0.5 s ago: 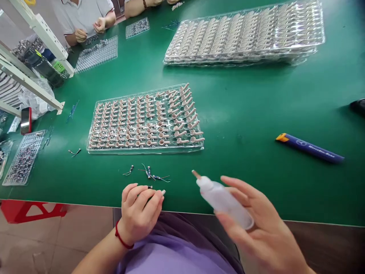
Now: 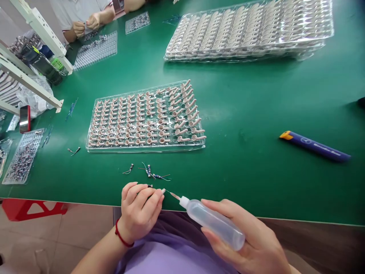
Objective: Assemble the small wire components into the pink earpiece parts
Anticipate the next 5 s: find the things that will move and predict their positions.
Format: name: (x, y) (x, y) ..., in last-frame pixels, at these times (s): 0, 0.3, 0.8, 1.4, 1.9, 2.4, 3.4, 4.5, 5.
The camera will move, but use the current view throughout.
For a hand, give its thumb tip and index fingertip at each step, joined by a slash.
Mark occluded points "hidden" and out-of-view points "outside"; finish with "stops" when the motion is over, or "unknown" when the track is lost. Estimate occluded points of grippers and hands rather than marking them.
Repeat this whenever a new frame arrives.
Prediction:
translucent glue bottle: (211, 221) (210, 221) (210, 221) (222, 174) stops
pink earpiece part: (163, 191) (163, 191) (163, 191) (166, 223) (168, 219) (171, 219) (153, 199) hidden (135, 127)
small wire component: hidden hidden hidden hidden hidden hidden (151, 177) (175, 185) (174, 189)
left hand: (159, 194)/(164, 192) (159, 195)/(163, 193) (158, 195)/(163, 193) (166, 225)/(169, 223) (172, 219)/(173, 225) (173, 217)/(174, 226) (154, 202)/(156, 199) (154, 94)/(157, 91) (146, 127)/(146, 129)
right hand: (206, 223)/(203, 204) (207, 224)/(203, 206) (205, 221)/(200, 204) (210, 179)/(213, 165) (181, 221)/(174, 222) (181, 218)/(173, 220) (159, 175)/(154, 181) (183, 190)/(184, 193) (182, 194)/(182, 193)

